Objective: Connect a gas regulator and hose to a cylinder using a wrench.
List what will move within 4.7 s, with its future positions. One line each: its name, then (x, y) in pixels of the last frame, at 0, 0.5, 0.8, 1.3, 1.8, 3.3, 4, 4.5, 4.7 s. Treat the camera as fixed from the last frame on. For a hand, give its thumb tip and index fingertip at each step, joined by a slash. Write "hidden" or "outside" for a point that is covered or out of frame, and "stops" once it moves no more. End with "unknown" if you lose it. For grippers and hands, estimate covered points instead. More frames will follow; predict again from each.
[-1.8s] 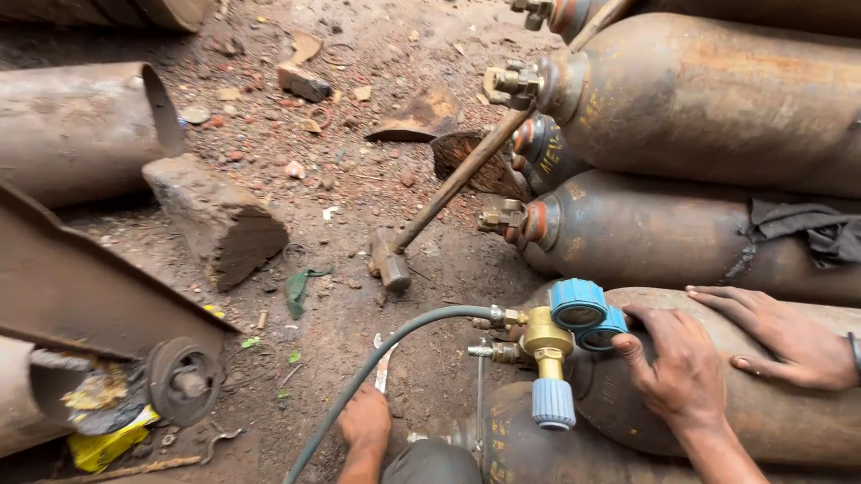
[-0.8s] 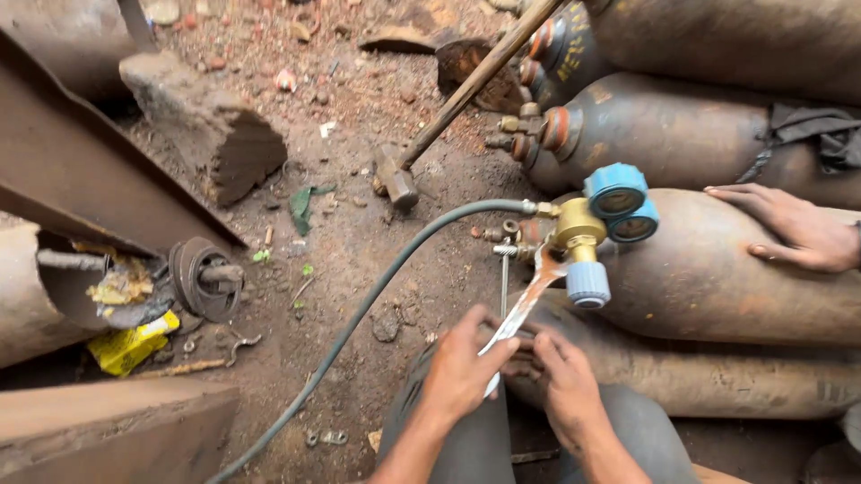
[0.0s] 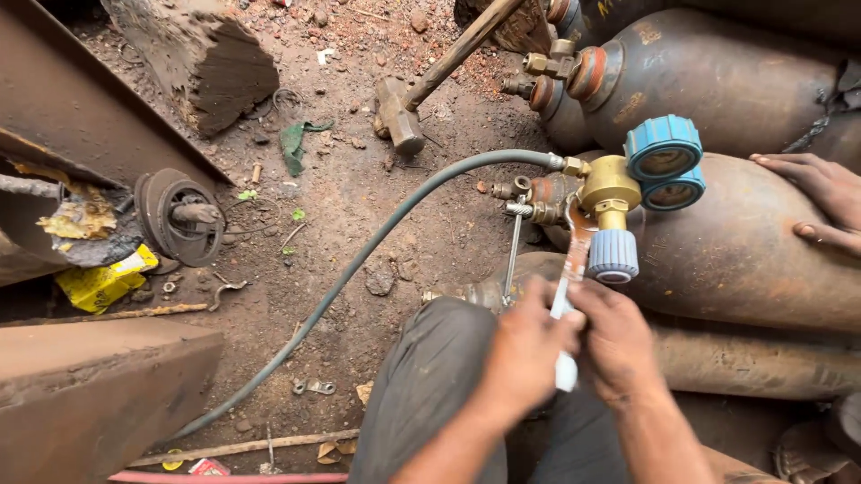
silver wrench with rusty orange end: (570, 276) (530, 250) (524, 258) (517, 256) (508, 253) (508, 209) (515, 192) (494, 233) (519, 218)
left hand: (576, 313)/(556, 300) (526, 261)/(515, 265) (451, 176)/(441, 232) (431, 176)/(443, 254) (445, 181)/(476, 259) (530, 217)/(476, 237) (502, 198)/(464, 224) (784, 139)/(733, 1) (657, 160)/(587, 90)
right hand: (575, 286)/(557, 288) (541, 246)/(517, 246) (549, 245)/(524, 248) (538, 245)/(514, 246) (528, 243)/(505, 242) (768, 174)/(720, 133) (758, 180)/(741, 113) (783, 175)/(768, 107) (777, 181)/(758, 111)

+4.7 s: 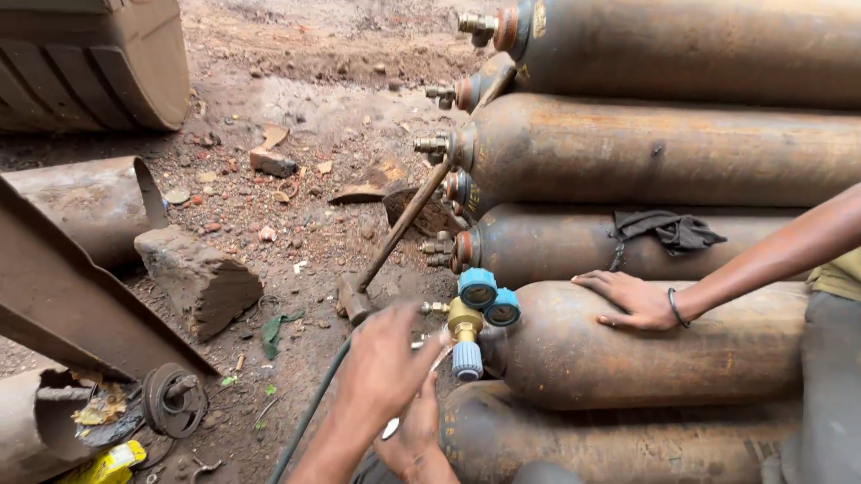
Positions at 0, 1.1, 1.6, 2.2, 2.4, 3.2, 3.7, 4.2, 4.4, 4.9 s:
silver wrench with rusty orange end: (430, 367) (408, 375) (427, 352) (414, 380) (413, 381) (408, 392) (414, 373) (417, 371) (383, 392) (408, 404)
left hand: (438, 324)/(404, 292) (540, 419)/(539, 340) (447, 391)/(427, 352) (401, 420)/(383, 386) (399, 425)/(384, 386) (398, 416)/(378, 390) (401, 413)/(378, 399) (390, 404)/(383, 395) (366, 422)/(361, 414) (386, 441)/(383, 433)
right hand: (587, 312)/(565, 269) (587, 321)/(565, 273) (587, 323)/(563, 272) (497, 335)/(488, 308) (436, 362)/(401, 385) (428, 391)/(387, 396) (544, 320)/(559, 301) (530, 327)/(550, 307) (536, 327)/(556, 316) (534, 329)/(554, 320)

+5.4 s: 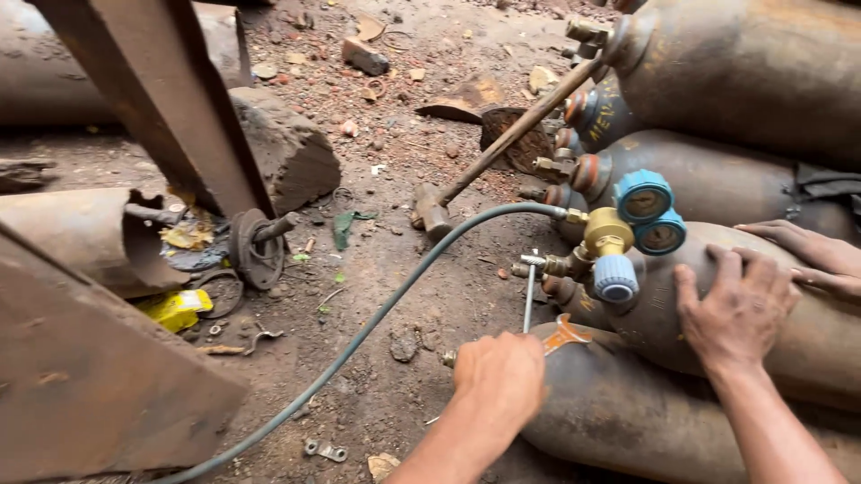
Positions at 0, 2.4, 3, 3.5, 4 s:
silver wrench with rusty orange end: (553, 342) hidden (549, 372) (575, 374) (579, 324)
left hand: (528, 374)/(524, 368) (330, 465)/(329, 456) (580, 407)/(563, 391) (649, 263)/(597, 264) (549, 242)/(540, 237)
right hand: (681, 272)/(719, 263) (592, 241)/(591, 243) (568, 354)/(548, 358) (592, 387)/(597, 387) (601, 351)/(612, 340)

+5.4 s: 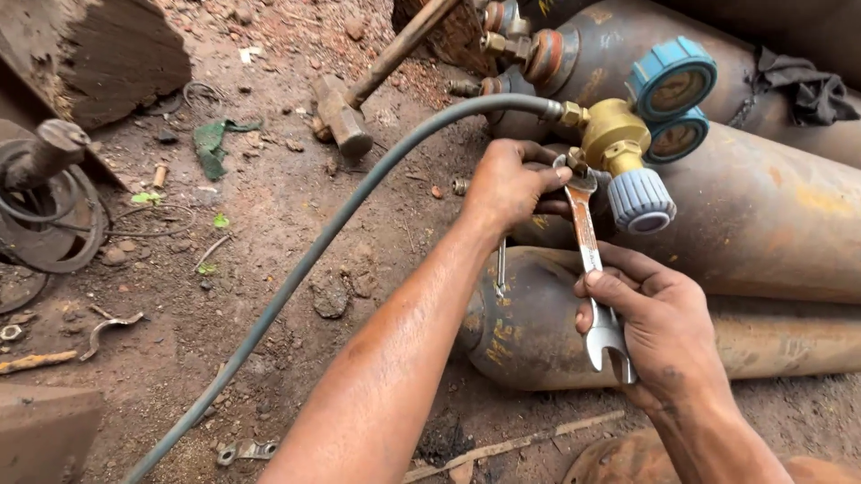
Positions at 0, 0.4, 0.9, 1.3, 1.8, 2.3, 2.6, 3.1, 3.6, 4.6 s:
silver wrench with rusty orange end: (591, 262) (592, 263) (537, 299) (345, 368) (338, 362) stops
large red-handled wrench: hidden hidden hidden hidden hidden hidden hidden outside outside (558, 274)
left hand: (565, 170)/(565, 165) (567, 163)/(563, 160) (534, 184)/(527, 186) (428, 287)/(418, 295) (488, 199)/(477, 174) (465, 200)/(456, 198) (468, 215)/(456, 204) (481, 218)/(460, 202) (703, 219)/(667, 203) (540, 216)/(498, 179)
right hand: (592, 272)/(583, 246) (600, 282)/(592, 243) (531, 332)/(540, 273) (484, 370)/(479, 330) (541, 414)/(531, 354) (762, 314)/(751, 286) outside outside (836, 402)/(844, 387) (568, 310)/(559, 279)

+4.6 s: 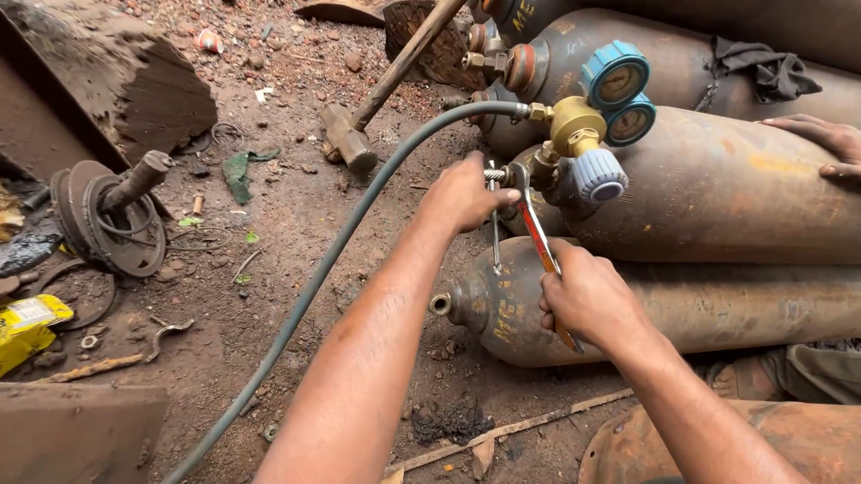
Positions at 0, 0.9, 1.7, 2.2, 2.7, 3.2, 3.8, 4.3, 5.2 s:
large red-handled wrench: (541, 247) (527, 241) (524, 264) (515, 259) (509, 362) (392, 396) stops
steel T-handle valve key: (495, 218) (495, 218) (495, 218) (495, 218) (490, 208) (493, 201) (481, 148) (484, 158) (461, 169)
left hand: (518, 196)/(480, 169) (528, 209)/(484, 183) (518, 213)/(477, 187) (514, 203)/(485, 193) (491, 177)/(491, 187) (493, 179)/(496, 197) (482, 160)/(478, 167) (483, 171)/(479, 159) (463, 182)/(460, 213)
right hand: (545, 272)/(538, 248) (491, 311)/(497, 297) (522, 328)/(536, 295) (509, 279)/(548, 223) (521, 403)/(510, 391) (698, 141)/(682, 148) (662, 66)/(670, 59) (647, 78)/(655, 75) (655, 64)/(661, 76)

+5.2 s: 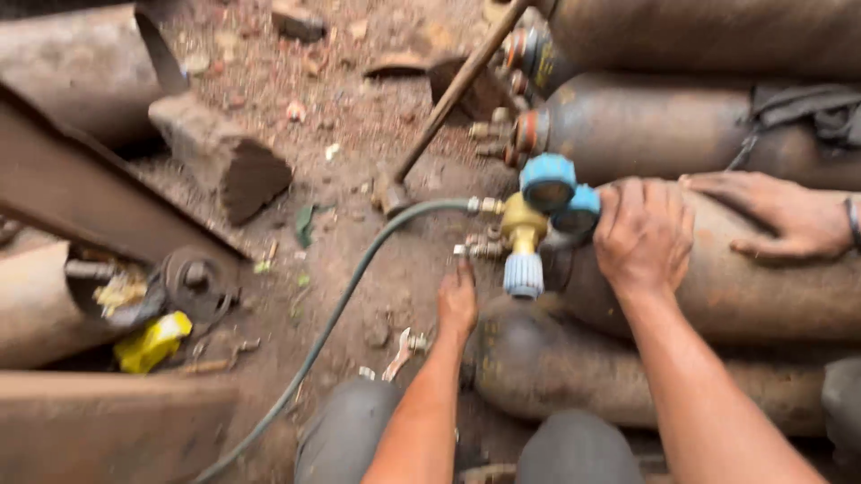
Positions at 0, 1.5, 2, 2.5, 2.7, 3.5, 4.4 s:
steel T-handle valve key: (461, 253) hidden hidden (472, 269) (478, 277) (471, 270) (479, 268)
left hand: (462, 264)/(468, 285) (487, 262)/(500, 252) (498, 253)/(503, 248) (487, 275)/(474, 267) (490, 295)/(475, 287) (480, 241)/(478, 240) (373, 418)/(376, 403)

